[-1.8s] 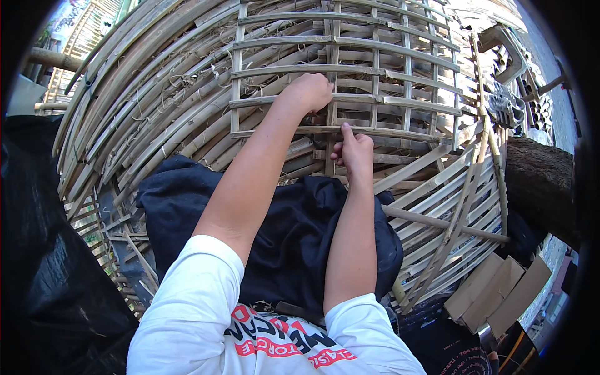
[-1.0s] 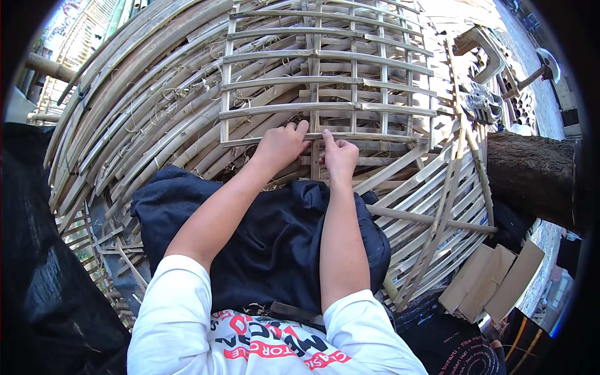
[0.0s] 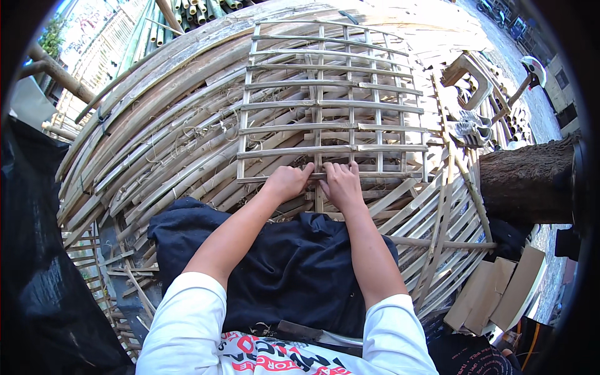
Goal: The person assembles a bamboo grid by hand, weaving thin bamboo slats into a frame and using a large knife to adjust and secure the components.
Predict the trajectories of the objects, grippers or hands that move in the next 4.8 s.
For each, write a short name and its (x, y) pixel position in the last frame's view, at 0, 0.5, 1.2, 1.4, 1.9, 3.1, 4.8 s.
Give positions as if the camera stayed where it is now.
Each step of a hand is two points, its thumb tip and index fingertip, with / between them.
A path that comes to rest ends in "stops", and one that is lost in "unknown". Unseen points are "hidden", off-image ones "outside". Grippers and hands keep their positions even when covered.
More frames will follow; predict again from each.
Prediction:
left hand: (309, 180)/(306, 169) (303, 180)/(300, 167) (305, 183)/(304, 159) (304, 183)/(304, 158) (304, 183)/(303, 158) (308, 183)/(307, 154) (313, 182)/(317, 154)
right hand: (321, 181)/(328, 169) (307, 184)/(325, 163) (316, 183)/(322, 161) (315, 183)/(319, 161) (314, 182)/(319, 162) (317, 181)/(325, 165) (321, 180)/(324, 165)

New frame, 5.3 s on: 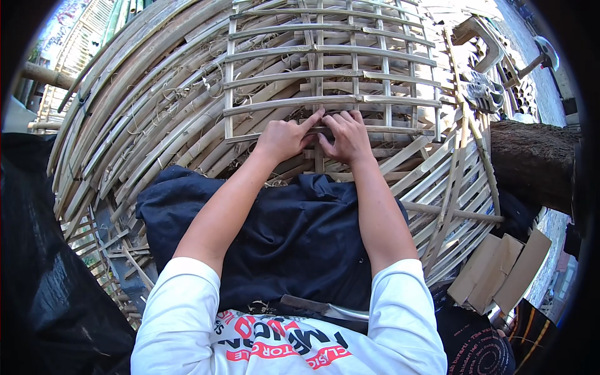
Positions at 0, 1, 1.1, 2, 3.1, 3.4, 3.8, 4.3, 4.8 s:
bamboo lattice grid: (335, 49) (332, 46) (333, 44) (335, 44) (327, 48) (332, 55) (331, 63) (333, 49) (334, 45)
left hand: (314, 138)/(323, 110) (314, 134)/(322, 105) (314, 133)/(322, 105) (311, 133)/(321, 106) (308, 126)/(321, 101) (310, 125)/(321, 101) (316, 136)/(325, 104) (318, 149)/(328, 105) (319, 146)/(327, 106)
right hand: (322, 136)/(327, 121) (325, 129)/(329, 111) (325, 129)/(328, 110) (321, 133)/(327, 107) (422, 279)/(430, 274) (405, 308)/(409, 305) (381, 307)/(386, 305) (394, 306)/(396, 304) (377, 173)/(376, 165)

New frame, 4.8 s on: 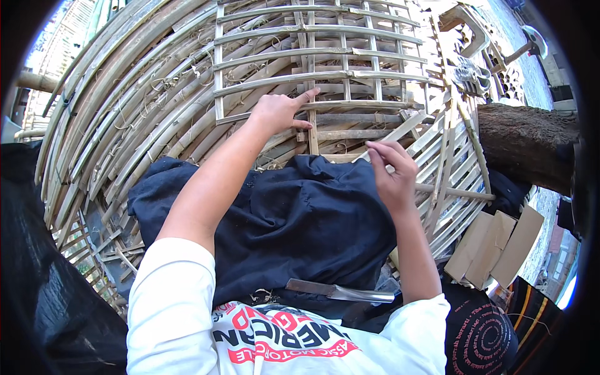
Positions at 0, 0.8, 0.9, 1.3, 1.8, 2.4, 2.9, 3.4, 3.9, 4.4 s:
bamboo lattice grid: (323, 30) (320, 35) (320, 34) (318, 36) (313, 38) (314, 41) (322, 35) (327, 68) (324, 55) (314, 70)
left hand: (311, 130)/(317, 90) (316, 126)/(320, 92) (316, 122)/(320, 91) (309, 115)/(308, 99) (315, 110)/(311, 104) (315, 111)/(315, 107) (316, 112)/(311, 111) (318, 109)/(309, 110) (317, 107)/(307, 107) (316, 105)/(307, 105)
right hand: (372, 152)/(371, 144) (319, 107)/(316, 102) (318, 106)/(316, 101) (319, 106)/(316, 100) (322, 108)/(317, 99) (322, 109)/(316, 97) (331, 111)/(329, 91) (348, 306)/(351, 291) (302, 316)/(316, 291) (313, 308)/(317, 291)

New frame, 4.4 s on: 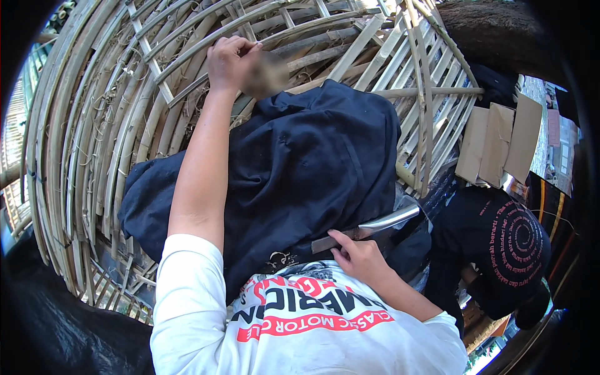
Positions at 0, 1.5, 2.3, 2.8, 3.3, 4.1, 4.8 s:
bamboo lattice grid: (244, 13) outside outside (246, 3) (247, 7) (250, 13) (247, 21)
large metal-handled knife: (364, 230) (356, 211) (304, 50) (301, 58) (301, 58) (305, 59) (291, 34)
right hand: (336, 253)/(334, 233) (377, 247)/(384, 226) (322, 80)/(333, 77) (318, 83)/(327, 80) (321, 83)/(328, 80) (322, 84)/(330, 80) (311, 65)/(319, 54)

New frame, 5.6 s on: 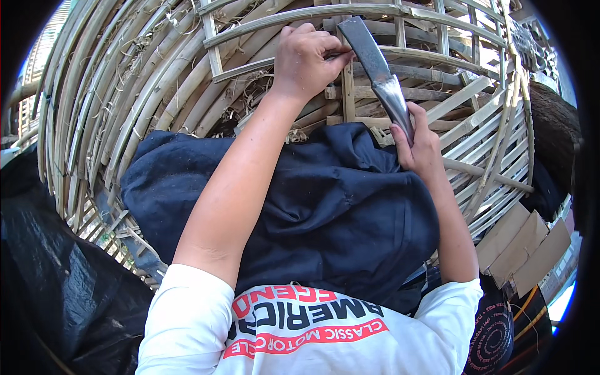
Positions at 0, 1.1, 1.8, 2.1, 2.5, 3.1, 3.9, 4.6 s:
bamboo lattice grid: (361, 11) (389, 22) (398, 34) (399, 37) (402, 41) (408, 45) (409, 52) (368, 24)
large metal-handled knife: (382, 80) (389, 84) (386, 81) (386, 81) (384, 82) (384, 80) (383, 81) (414, 73)
left hand: (350, 56)/(340, 53) (351, 58)/(341, 55) (351, 54)/(340, 52) (352, 54)/(341, 52) (348, 52)/(340, 49) (351, 52)/(342, 49) (352, 51)/(344, 47) (358, 56)/(332, 42)
right hand: (393, 126)/(407, 103) (397, 130)/(409, 107) (398, 127)/(410, 106) (397, 127)/(410, 107) (397, 128)/(410, 107) (397, 123)/(410, 105) (396, 123)/(409, 106) (405, 136)/(427, 115)

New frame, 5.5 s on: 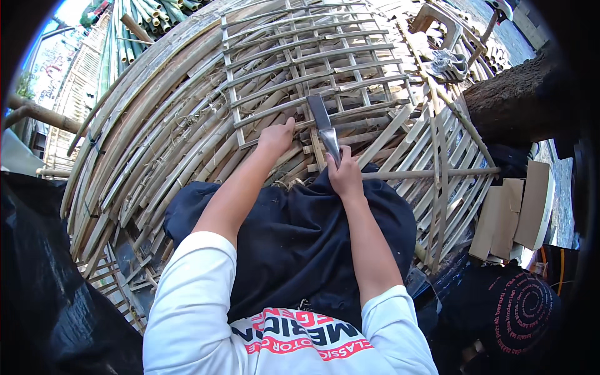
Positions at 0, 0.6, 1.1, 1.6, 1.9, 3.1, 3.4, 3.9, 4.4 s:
bamboo lattice grid: (314, 56) (315, 61) (315, 63) (315, 64) (315, 63) (317, 79) (319, 88) (318, 97) (345, 107)
large metal-handled knife: (325, 129) (332, 136) (331, 139) (332, 137) (333, 135) (327, 137) (340, 137) (342, 117) (344, 139)
right hand: (329, 154)/(340, 150) (334, 161)/(345, 154) (334, 163)/(343, 159) (333, 161)/(342, 158) (332, 161)/(342, 159) (333, 161)/(344, 160) (331, 158)/(343, 158) (340, 149)/(353, 144) (353, 159)/(362, 149)

